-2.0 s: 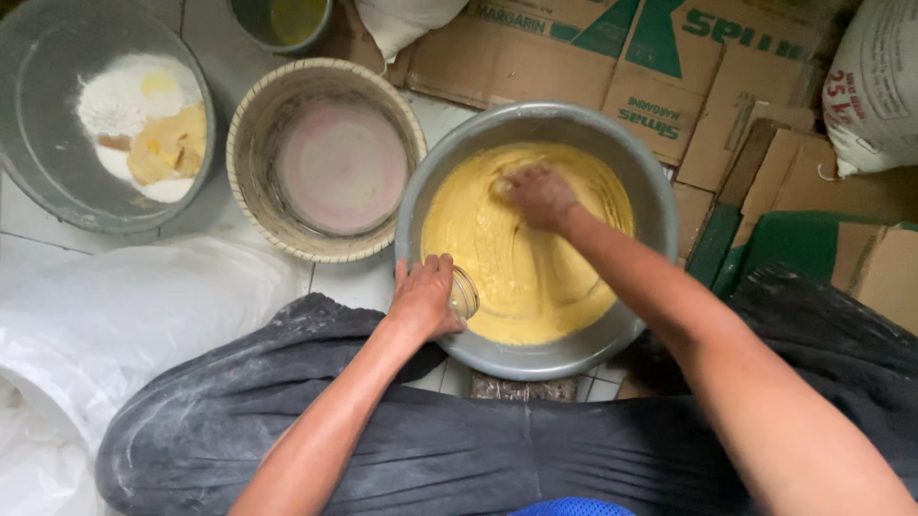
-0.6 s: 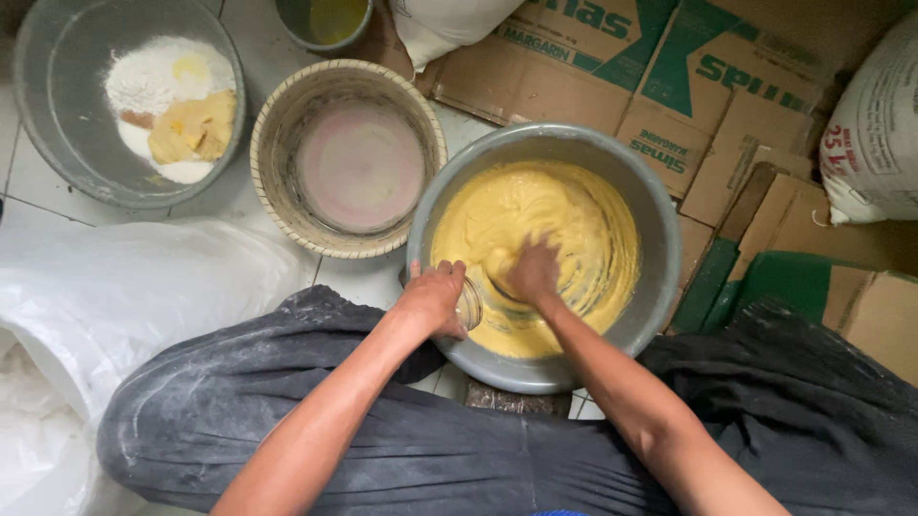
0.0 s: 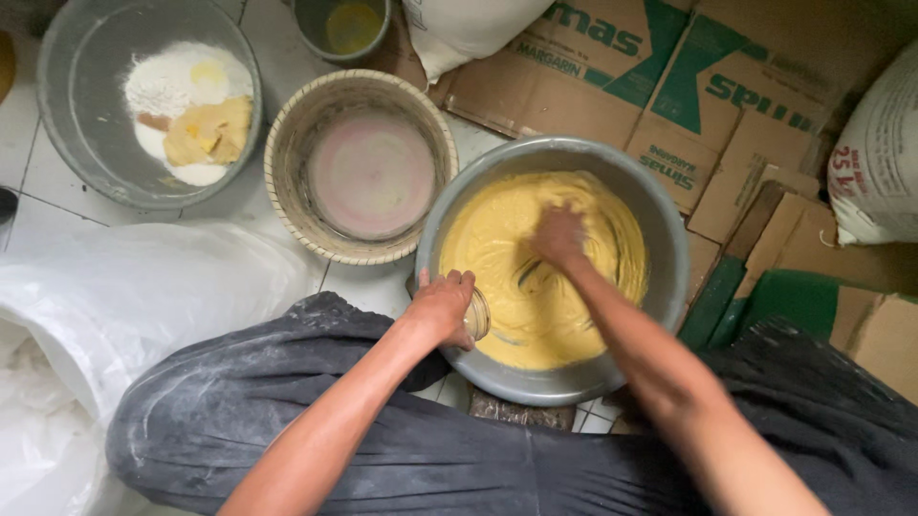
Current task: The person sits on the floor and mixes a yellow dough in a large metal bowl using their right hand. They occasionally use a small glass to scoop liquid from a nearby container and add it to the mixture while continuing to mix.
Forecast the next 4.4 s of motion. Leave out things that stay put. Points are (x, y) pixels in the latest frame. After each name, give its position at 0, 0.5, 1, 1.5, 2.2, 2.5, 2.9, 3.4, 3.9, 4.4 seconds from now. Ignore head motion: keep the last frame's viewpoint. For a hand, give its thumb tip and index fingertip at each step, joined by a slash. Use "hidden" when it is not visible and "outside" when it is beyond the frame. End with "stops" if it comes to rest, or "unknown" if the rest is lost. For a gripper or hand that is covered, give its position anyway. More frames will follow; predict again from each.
right hand: (525, 241)/(549, 206) (558, 293)/(552, 257) (549, 319)/(528, 291) (519, 332)/(509, 306) (565, 302)/(556, 262) (499, 292)/(494, 277) (548, 288)/(548, 246) (543, 285)/(550, 240) (532, 262)/(535, 223) (517, 266)/(519, 243)

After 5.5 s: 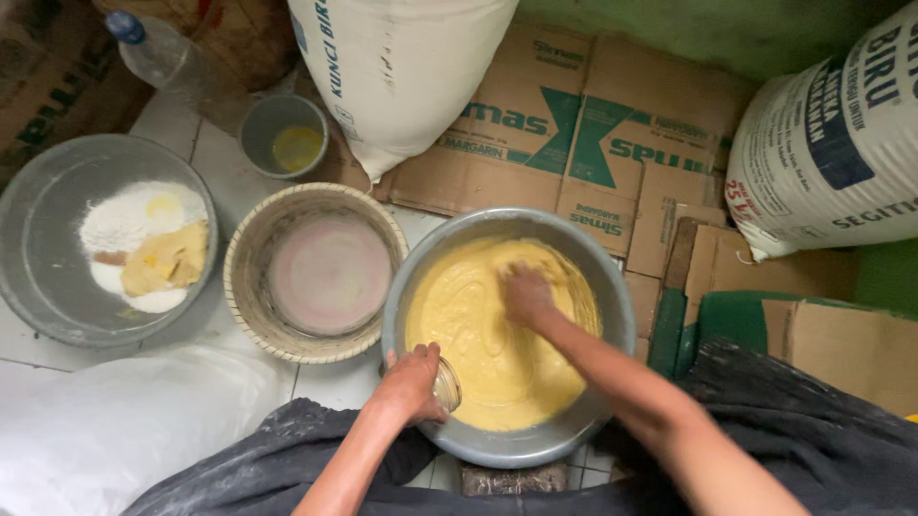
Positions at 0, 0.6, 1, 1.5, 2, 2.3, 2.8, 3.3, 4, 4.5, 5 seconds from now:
small clear glass: (442, 384) (442, 387) (441, 387) (435, 386) (432, 382) (434, 383) (430, 371) (380, 294) (328, 258) (303, 272) (304, 282)
left hand: (441, 419)/(433, 347) (441, 421)/(434, 346) (439, 421)/(431, 348) (437, 420)/(429, 348) (435, 418)/(426, 344) (436, 419)/(428, 345) (433, 402)/(421, 334) (400, 318)/(354, 270) (346, 275)/(298, 238) (334, 273)/(270, 263) (320, 302)/(275, 246)
right hand: (506, 315)/(504, 287) (481, 313)/(472, 284) (523, 357)/(509, 327) (519, 380)/(507, 346) (508, 380)/(491, 359) (471, 326)/(464, 305) (477, 316)/(473, 287) (495, 315)/(493, 276) (483, 365)/(476, 327) (486, 361)/(478, 325) (484, 317)/(499, 281)

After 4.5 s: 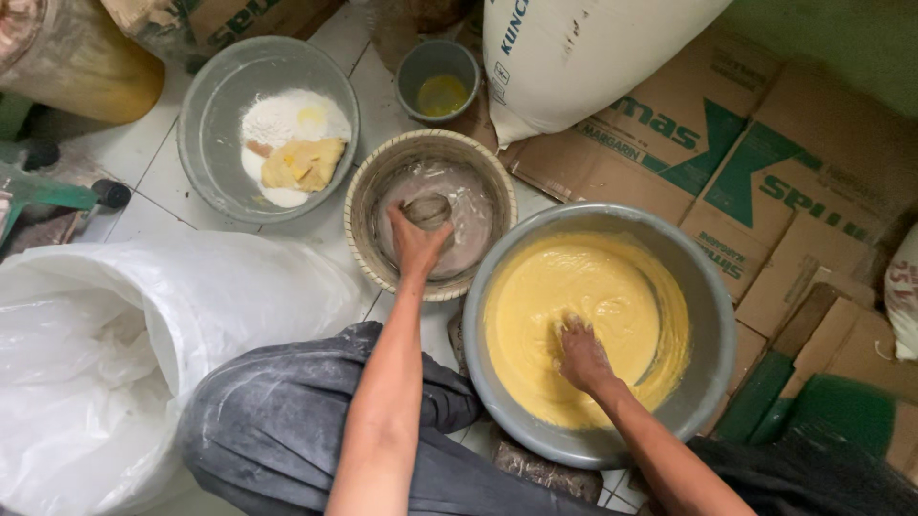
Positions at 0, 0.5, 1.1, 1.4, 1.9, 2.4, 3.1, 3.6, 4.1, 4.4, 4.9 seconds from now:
small clear glass: (427, 215) (423, 224) (378, 230) (392, 228) (410, 175) (428, 184) (423, 194) (423, 174) (413, 117) (442, 75) (452, 85)
left hand: (452, 225)/(403, 198) (432, 246)/(410, 185) (412, 229)/(417, 202) (421, 253)/(410, 195) (430, 202)/(395, 149) (447, 213)/(406, 152) (442, 220)/(406, 162) (445, 193)/(401, 144) (439, 131)/(391, 86) (461, 96)/(414, 38) (465, 104)/(427, 42)
right hand: (557, 361)/(561, 324) (568, 319)/(594, 290) (559, 326)/(563, 295) (587, 386)/(572, 346) (578, 396)/(568, 359) (574, 398)/(557, 352) (578, 325)/(592, 284) (584, 332)/(595, 286) (593, 349)/(600, 308) (553, 385)/(544, 354) (560, 375)/(550, 347)

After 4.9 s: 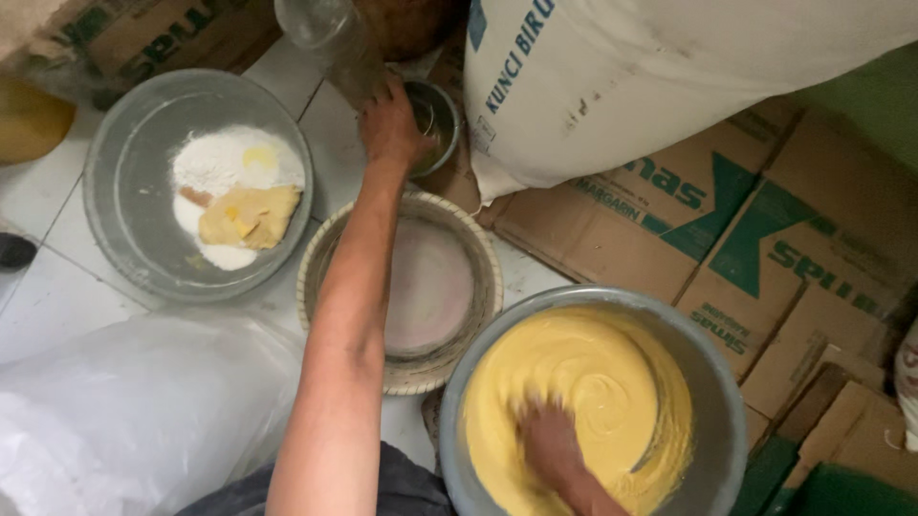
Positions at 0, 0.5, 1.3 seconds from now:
left hand: (434, 141)/(389, 71) (400, 156)/(389, 108) (367, 349)/(370, 339)
right hand: (537, 435)/(527, 402) (521, 408)/(526, 386) (563, 435)/(563, 378)

